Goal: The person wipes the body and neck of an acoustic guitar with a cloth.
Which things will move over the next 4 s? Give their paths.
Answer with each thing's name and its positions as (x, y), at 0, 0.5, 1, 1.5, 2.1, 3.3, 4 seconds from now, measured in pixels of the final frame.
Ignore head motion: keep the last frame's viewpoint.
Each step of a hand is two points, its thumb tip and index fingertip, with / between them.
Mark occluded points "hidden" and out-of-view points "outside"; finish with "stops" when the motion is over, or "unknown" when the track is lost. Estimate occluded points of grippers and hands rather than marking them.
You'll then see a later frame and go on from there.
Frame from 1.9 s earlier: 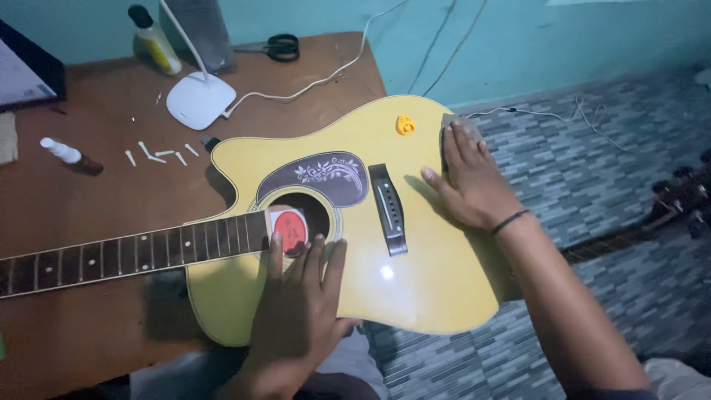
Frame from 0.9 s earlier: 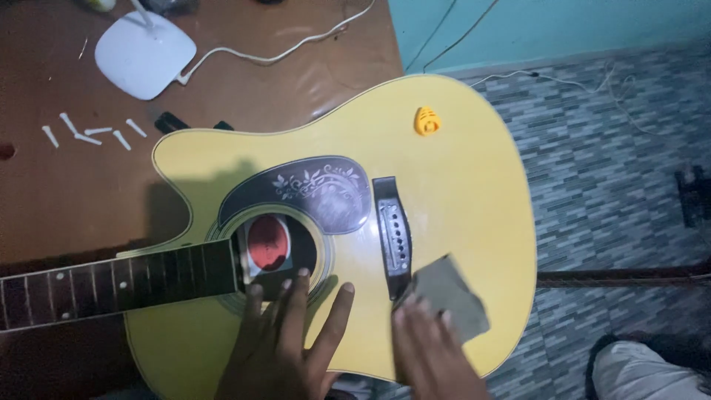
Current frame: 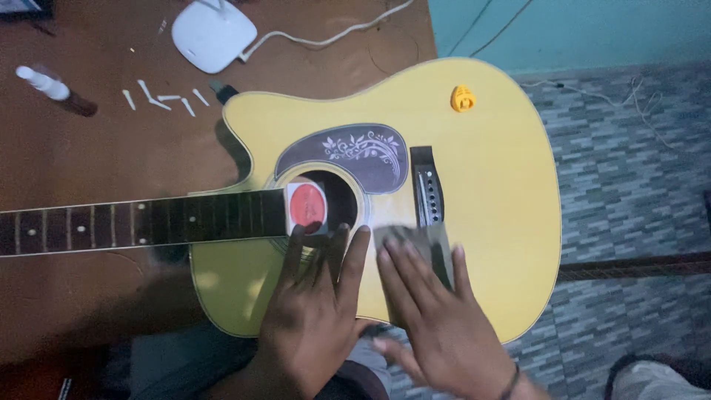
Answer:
small gray cloth: (413, 253) (406, 222) (419, 100) (532, 137) (440, 108) (465, 143) (458, 74)
left hand: (374, 327)/(363, 229) (352, 296)/(360, 224) (374, 337)/(366, 222) (378, 338)/(371, 227) (374, 330)/(362, 226) stops
right hand: (368, 343)/(380, 257) (363, 296)/(370, 225) (370, 151)/(395, 90) (498, 170)/(512, 118) (435, 143)/(410, 106) (448, 199)/(435, 146) (481, 80)/(460, 84)

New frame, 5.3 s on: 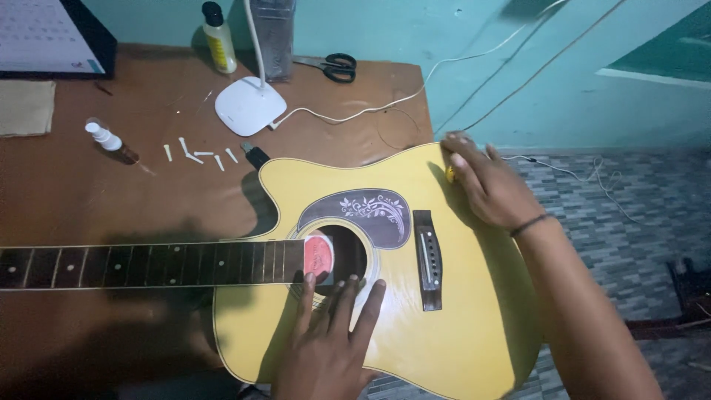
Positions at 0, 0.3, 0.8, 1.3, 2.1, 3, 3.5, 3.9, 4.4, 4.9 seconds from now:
small gray cloth: (458, 144) (482, 237) (484, 259) (460, 330) (546, 352) (499, 341) (498, 336) (486, 344) (447, 373) (482, 323)
left hand: (365, 369)/(378, 285) (377, 379)/(379, 282) (375, 377)/(377, 281) (447, 353)/(434, 318) (538, 354)/(541, 340) outside/(467, 393) (364, 367)/(377, 279) (369, 371)/(380, 281) (363, 368)/(379, 288) (366, 365)/(382, 288)
right hand: (456, 160)/(443, 138) (474, 272)/(458, 230) (456, 300)/(457, 253) (473, 326)/(482, 306) (568, 365)/(579, 324) outside/(506, 369) (429, 372)/(472, 302) (412, 382)/(450, 330) outside/(429, 359) (428, 372)/(459, 290)

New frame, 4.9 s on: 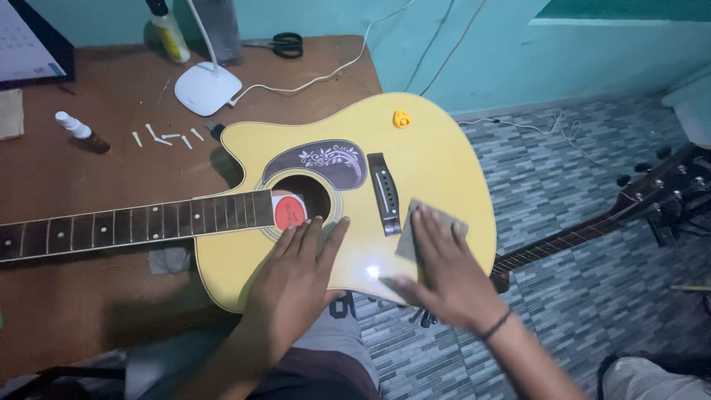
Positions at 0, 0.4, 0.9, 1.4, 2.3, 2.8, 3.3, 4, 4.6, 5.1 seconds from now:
small gray cloth: (432, 232) (402, 162) (416, 228) (415, 212) (382, 105) (348, 131) (213, 154) (238, 171) (313, 165) (308, 189)
left hand: (344, 295)/(344, 219) (341, 297)/(354, 226) (340, 294)/(355, 227) (341, 293)/(355, 226) (335, 283)/(361, 228) (338, 275)/(359, 232) (348, 267)/(369, 241) (344, 276)/(367, 243) (342, 297)/(348, 237) (298, 206)/(299, 147)
right hand: (389, 278)/(413, 213) (374, 213)/(380, 146) (383, 273)/(402, 211) (369, 254)/(402, 190) (350, 114)/(358, 87) (314, 160)/(323, 120) (206, 193)/(202, 172) (239, 203)/(219, 177) (316, 152)/(308, 134) (305, 194)/(312, 186)

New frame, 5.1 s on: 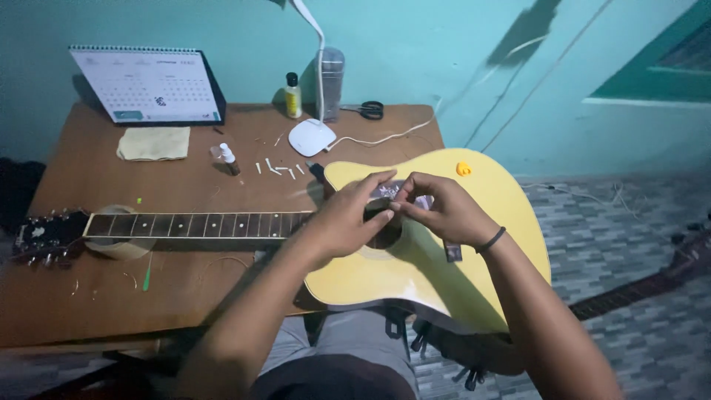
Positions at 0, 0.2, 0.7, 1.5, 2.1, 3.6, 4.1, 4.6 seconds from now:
small gray cloth: (398, 203) (381, 246) (337, 195) (322, 234) (319, 216) (313, 225) (288, 229) (279, 236)
left hand: (391, 213)/(395, 173) (381, 253)/(383, 233) (323, 201)/(323, 187) (267, 241)/(268, 213) (262, 238)/(265, 214) (269, 243)/(270, 218) (268, 240)/(268, 214) (259, 242)/(253, 202)
right hand: (395, 207)/(399, 202) (395, 239)/(396, 222) (371, 203)/(368, 176) (276, 283)/(308, 225) (269, 235)/(305, 199) (267, 249)/(305, 206) (234, 266)/(274, 214) (229, 280)/(262, 232)

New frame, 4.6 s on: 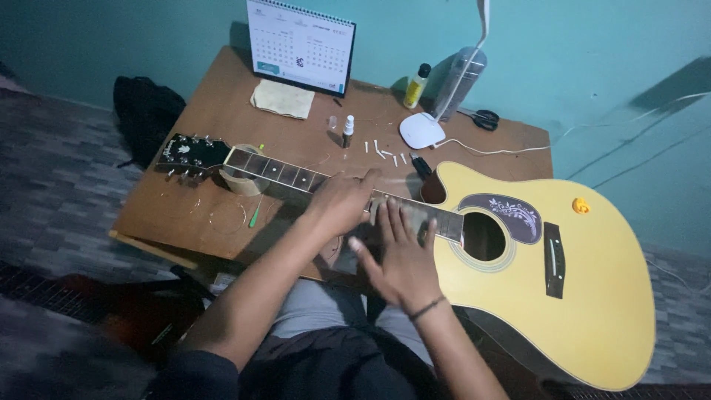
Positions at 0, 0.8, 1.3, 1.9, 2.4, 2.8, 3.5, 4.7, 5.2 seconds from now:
small gray cloth: (400, 217) (389, 201) (383, 200) (384, 220) (407, 221) (419, 230) (461, 223) (446, 223) (448, 202)
left hand: (367, 215)/(374, 177) (364, 215)/(373, 170) (359, 211)/(371, 169) (356, 208)/(371, 170) (365, 214)/(376, 174) (367, 217)/(383, 180) (377, 226)/(385, 190) (381, 220)/(381, 190) (383, 217)/(384, 188)
right hand: (350, 242)/(380, 208) (348, 217)/(378, 192) (337, 217)/(368, 190) (334, 239)/(367, 209) (359, 248)/(400, 211) (391, 251)/(427, 225) (466, 229)/(467, 218) (398, 254)/(443, 228) (460, 210)/(454, 201)

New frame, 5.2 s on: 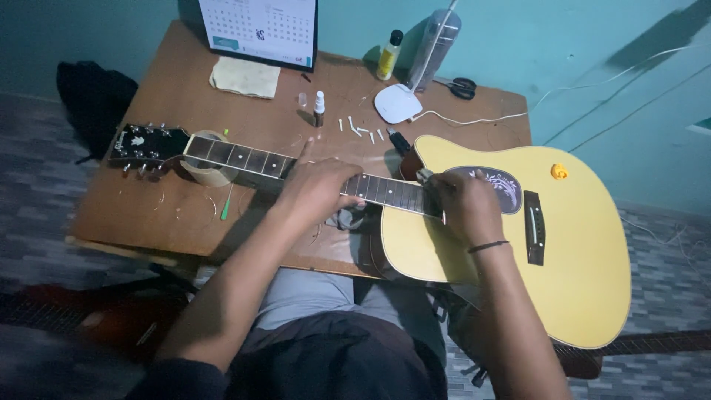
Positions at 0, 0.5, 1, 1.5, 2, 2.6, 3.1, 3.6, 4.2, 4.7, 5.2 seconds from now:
small gray cloth: (428, 180) (439, 173) (429, 194) (432, 200) (431, 203) (434, 212) (429, 215) (425, 205) (411, 238) (398, 278) (368, 262)
left hand: (361, 201)/(361, 171) (359, 203)/(361, 173) (361, 204)/(361, 174) (361, 204)/(361, 173) (360, 204)/(360, 173) (362, 204)/(360, 173) (362, 205)/(361, 174) (359, 200)/(360, 170) (360, 209)/(359, 174) (395, 282)/(392, 270) (343, 253)/(340, 244)
right hand: (440, 187)/(434, 179) (446, 181)/(446, 176) (407, 216)/(424, 187) (407, 224)/(424, 200) (422, 240)/(426, 208) (380, 246)/(419, 217) (376, 245)/(412, 218) (377, 221)/(406, 197) (378, 271)/(390, 233) (415, 271)/(406, 255) (384, 276)/(388, 217)

